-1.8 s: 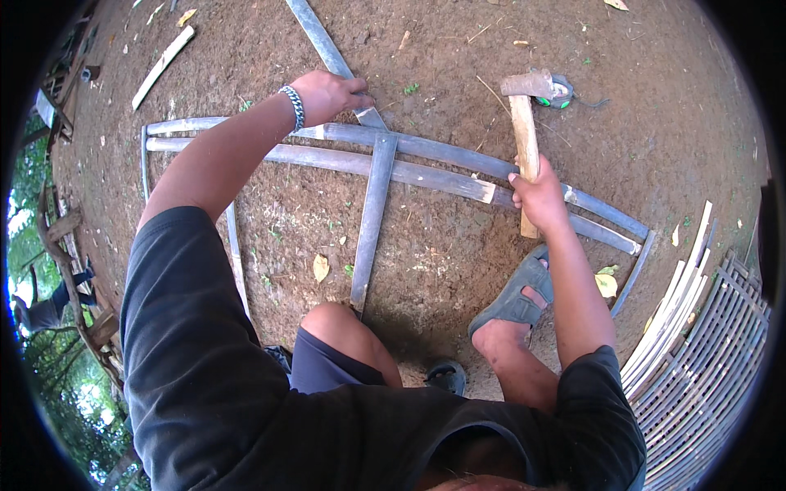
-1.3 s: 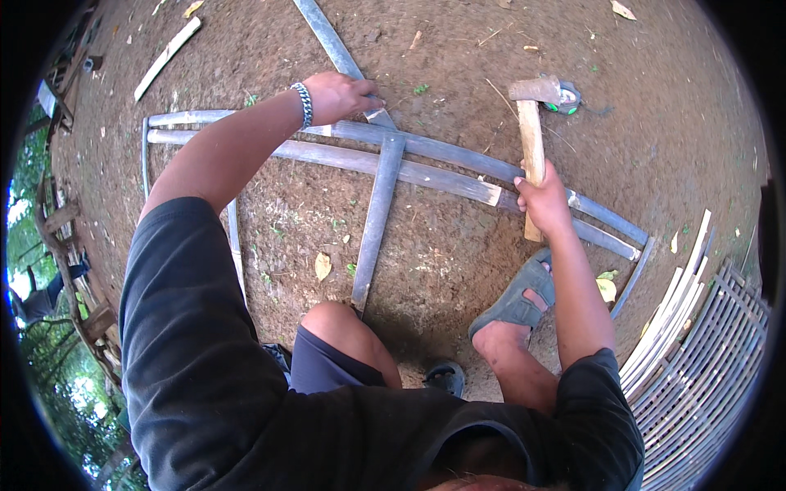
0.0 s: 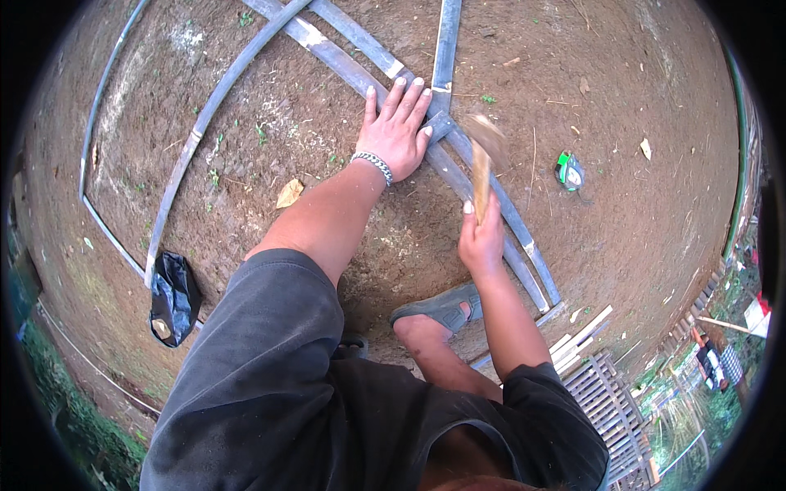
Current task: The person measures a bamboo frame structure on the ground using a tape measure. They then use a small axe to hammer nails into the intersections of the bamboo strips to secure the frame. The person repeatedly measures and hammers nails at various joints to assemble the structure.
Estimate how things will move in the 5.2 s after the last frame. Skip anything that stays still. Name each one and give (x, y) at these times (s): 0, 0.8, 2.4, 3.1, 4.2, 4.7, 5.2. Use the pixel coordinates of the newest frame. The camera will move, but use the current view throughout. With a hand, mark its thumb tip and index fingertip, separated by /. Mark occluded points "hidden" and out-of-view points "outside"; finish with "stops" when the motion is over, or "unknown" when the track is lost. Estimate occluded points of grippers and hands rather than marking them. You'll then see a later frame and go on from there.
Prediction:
small axe with wooden handle: (481, 169) (462, 166) (480, 170) (479, 172) (476, 179) (474, 176) (472, 170)
right hand: (468, 208)/(487, 183) (459, 209)/(479, 188) (466, 210)/(488, 185) (458, 206)/(480, 182) (455, 203)/(471, 181) (459, 207)/(474, 191) (454, 197)/(465, 187)

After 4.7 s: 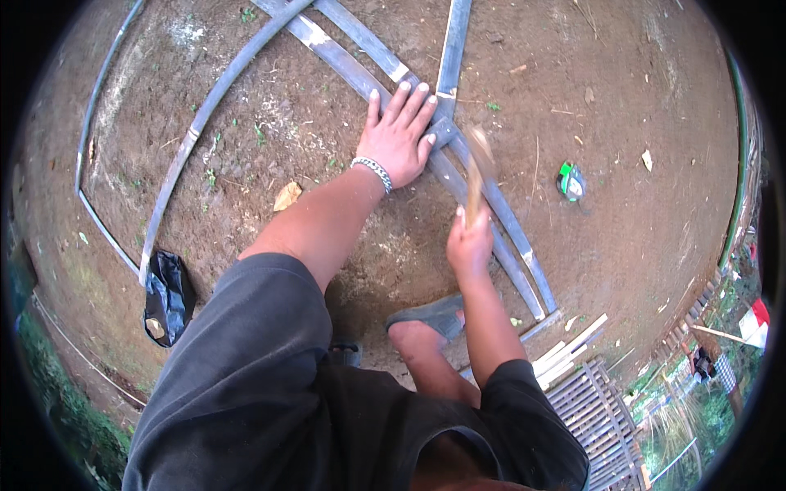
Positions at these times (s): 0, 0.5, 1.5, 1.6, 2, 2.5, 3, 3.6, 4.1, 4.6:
small axe with wooden handle: (475, 180) (473, 175) (501, 197) (496, 191) (509, 167) (513, 163) (527, 197) (518, 199) (550, 262) (545, 164)
short loose bamboo strip: (456, 33) (456, 33) (456, 33) (463, 21) (464, 10) outside (470, 1) stops
left hand: (430, 135)/(433, 96) (428, 130)/(432, 92) (436, 101)/(421, 80) (446, 91)/(419, 76) (450, 83)/(416, 63) (448, 30)/(416, 25) (414, 145)/(408, 104) (412, 157)/(409, 118) unknown
right hand: (459, 211)/(475, 196) (454, 201)/(466, 191) (478, 227)/(487, 225) (476, 223)/(486, 221) (491, 197)/(506, 192) (490, 194)/(503, 189) (516, 230)/(530, 224) (514, 235)/(534, 223) (558, 294)/(570, 276) (543, 207)/(557, 191)

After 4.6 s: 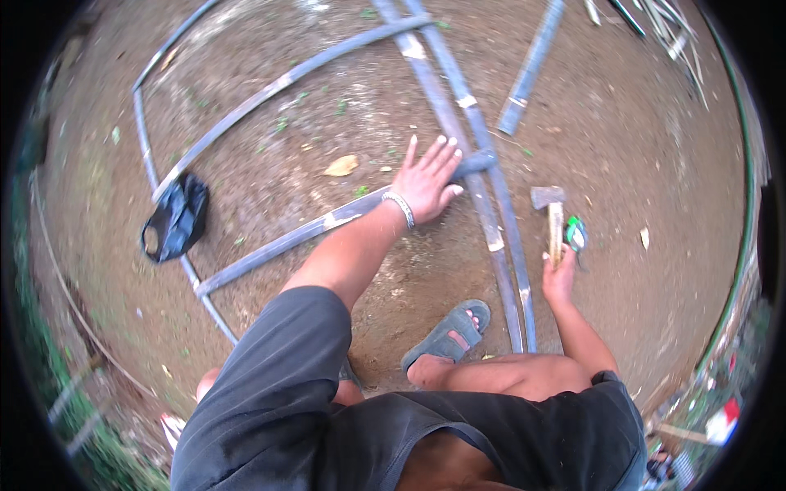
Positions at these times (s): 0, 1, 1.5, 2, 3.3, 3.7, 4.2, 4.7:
small axe with wooden handle: (555, 221) (546, 241) (545, 254) (540, 262) (543, 304) (519, 327) (501, 222) (489, 226)
left hand: (451, 185)/(452, 151) (193, 209)/(192, 205) (189, 198)/(187, 198) (185, 200)/(184, 203) (424, 166)/(419, 161) (454, 170)/(448, 165) (449, 171)/(450, 168) (461, 167)/(459, 162)
right hand: (545, 258)/(560, 247) (542, 279)/(557, 268) (539, 294)/(553, 284) (535, 300)/(551, 290) (531, 337)/(543, 327) (508, 361)/(522, 348) (480, 254)/(490, 243) (461, 256)/(474, 246)

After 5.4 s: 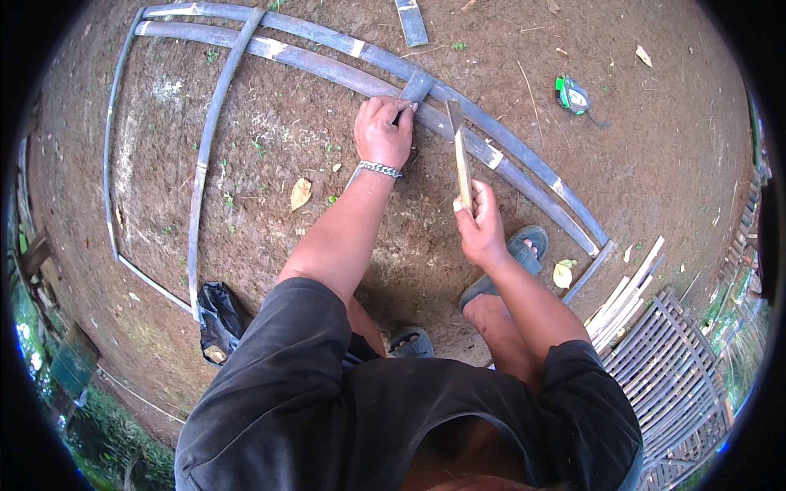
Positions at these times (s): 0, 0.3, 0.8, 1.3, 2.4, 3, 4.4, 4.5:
small axe with wooden handle: (461, 153) (457, 150) (441, 146) (442, 146) (454, 148) (458, 137) (448, 141) (469, 169)
left hand: (410, 108)/(405, 107) (410, 109)/(406, 108) (410, 109)/(406, 110) (410, 111)/(407, 113) (412, 111)/(407, 112) (405, 116)/(401, 101) (392, 118)/(381, 87) (393, 118)/(381, 86)
right hand: (455, 206)/(465, 184) (456, 204)/(464, 180) (443, 196)/(454, 167) (440, 192)/(452, 162) (436, 188)/(453, 160) (446, 188)/(462, 159) (430, 189)/(448, 164) (432, 193)/(450, 168)

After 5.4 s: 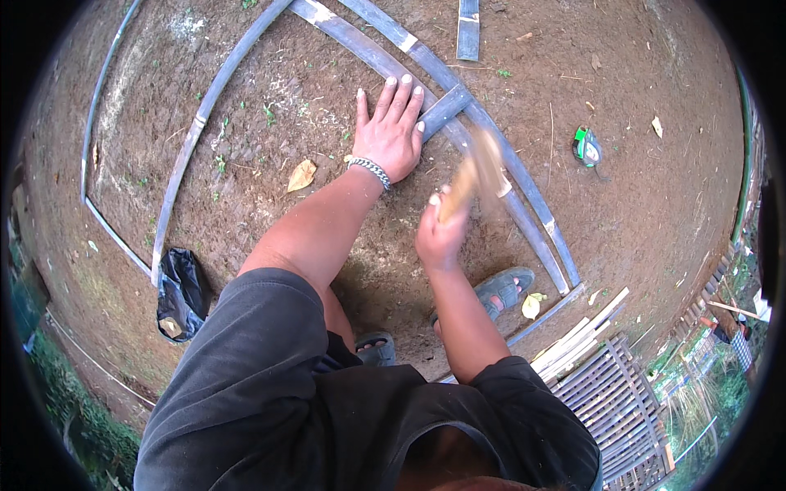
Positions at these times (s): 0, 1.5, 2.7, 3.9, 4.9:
small axe with wooden handle: (465, 179) (547, 171) (486, 165) (476, 102) (382, 60)
left hand: (416, 124)/(416, 89) (175, 250)/(171, 248) (197, 272)/(197, 273) (193, 125)/(199, 113) outside/(291, 1)
right hand: (430, 195)/(446, 182) (515, 187)/(520, 181) (464, 203)/(470, 194) (474, 166)/(477, 152) (377, 117)/(380, 108)

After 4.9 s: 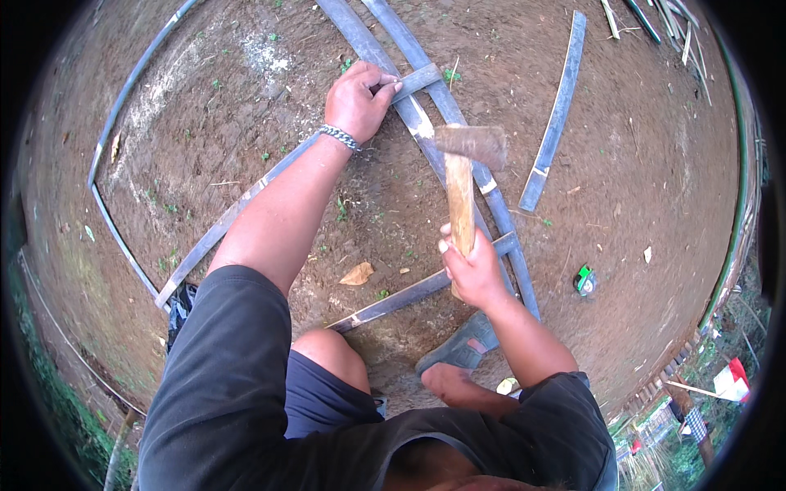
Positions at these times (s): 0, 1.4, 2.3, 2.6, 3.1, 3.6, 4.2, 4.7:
small axe with wooden handle: (459, 190) (442, 112) (448, 104) (456, 106) (450, 114) (441, 101) (455, 98) (455, 102)
left hand: (395, 86)/(390, 83) (399, 87)/(393, 86) (399, 86)/(395, 86) (397, 87)/(394, 83) (373, 85)/(376, 53) (375, 85)/(377, 54) unknown
right hand: (443, 247)/(444, 234) (466, 170)/(469, 128) (463, 167)/(470, 129) (470, 170)/(480, 134) (468, 180)/(477, 143) (462, 166)/(467, 124) (462, 164)/(469, 118) (467, 170)/(476, 127)

